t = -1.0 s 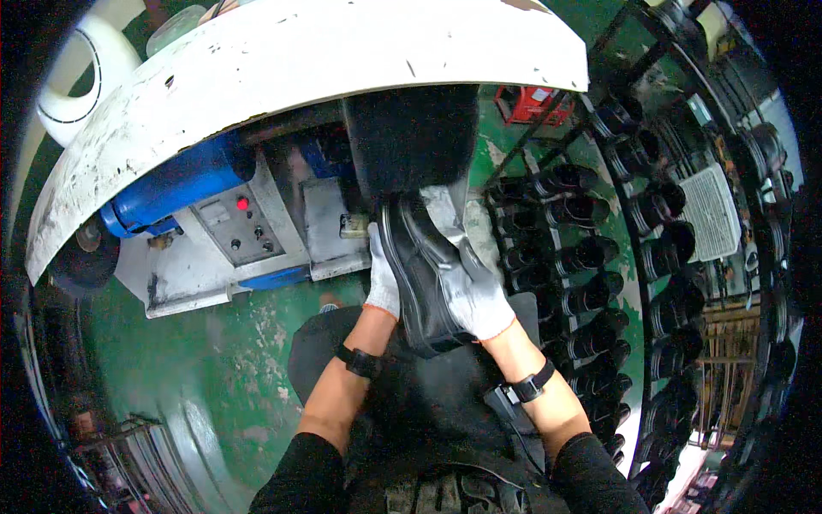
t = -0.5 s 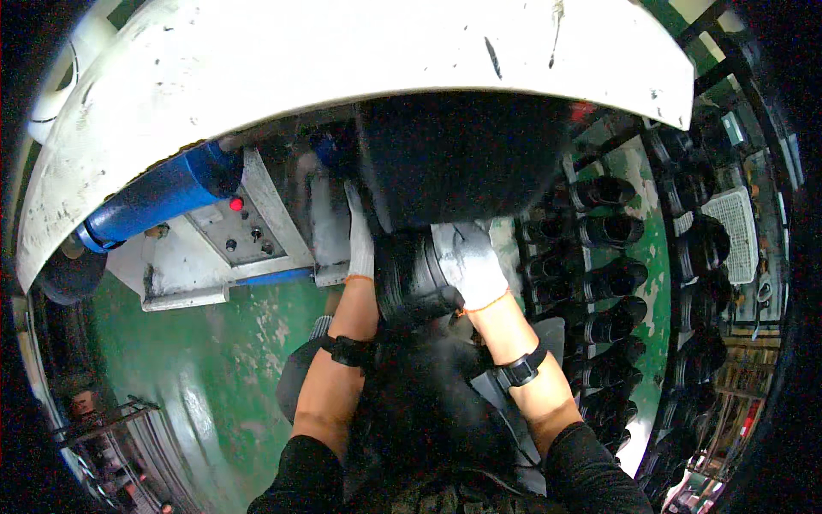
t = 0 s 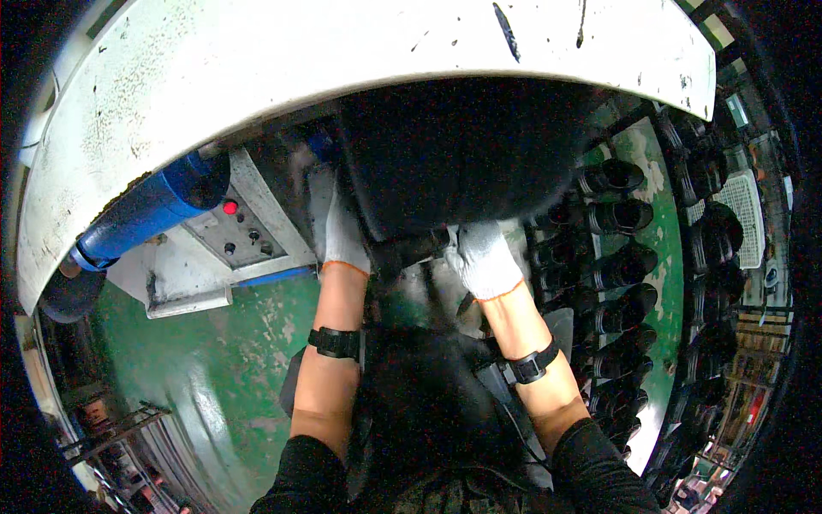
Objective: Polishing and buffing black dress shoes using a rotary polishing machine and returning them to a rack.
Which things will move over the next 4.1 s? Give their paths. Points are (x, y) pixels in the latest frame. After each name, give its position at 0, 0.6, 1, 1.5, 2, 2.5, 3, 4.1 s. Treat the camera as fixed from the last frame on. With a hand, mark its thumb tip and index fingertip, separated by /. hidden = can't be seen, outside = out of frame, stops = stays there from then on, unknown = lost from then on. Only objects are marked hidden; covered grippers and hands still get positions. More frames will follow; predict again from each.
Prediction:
black leather dress shoe: (406, 244) (397, 269) (390, 267) (431, 241) (395, 235) (333, 209) (437, 247) (454, 249)
left hand: (327, 171)/(359, 157) (340, 191)/(353, 182) (367, 197)/(408, 193) (389, 170)/(420, 157) (343, 186)/(367, 162) (265, 189)/(291, 154) (376, 186)/(389, 160) (382, 203)/(431, 183)
right hand: (439, 230)/(435, 197) (448, 211)/(435, 192) (467, 169)/(448, 162) (495, 209)/(481, 187) (432, 215)/(432, 174) (379, 222)/(369, 182) (459, 194)/(463, 157) (438, 278)/(440, 250)

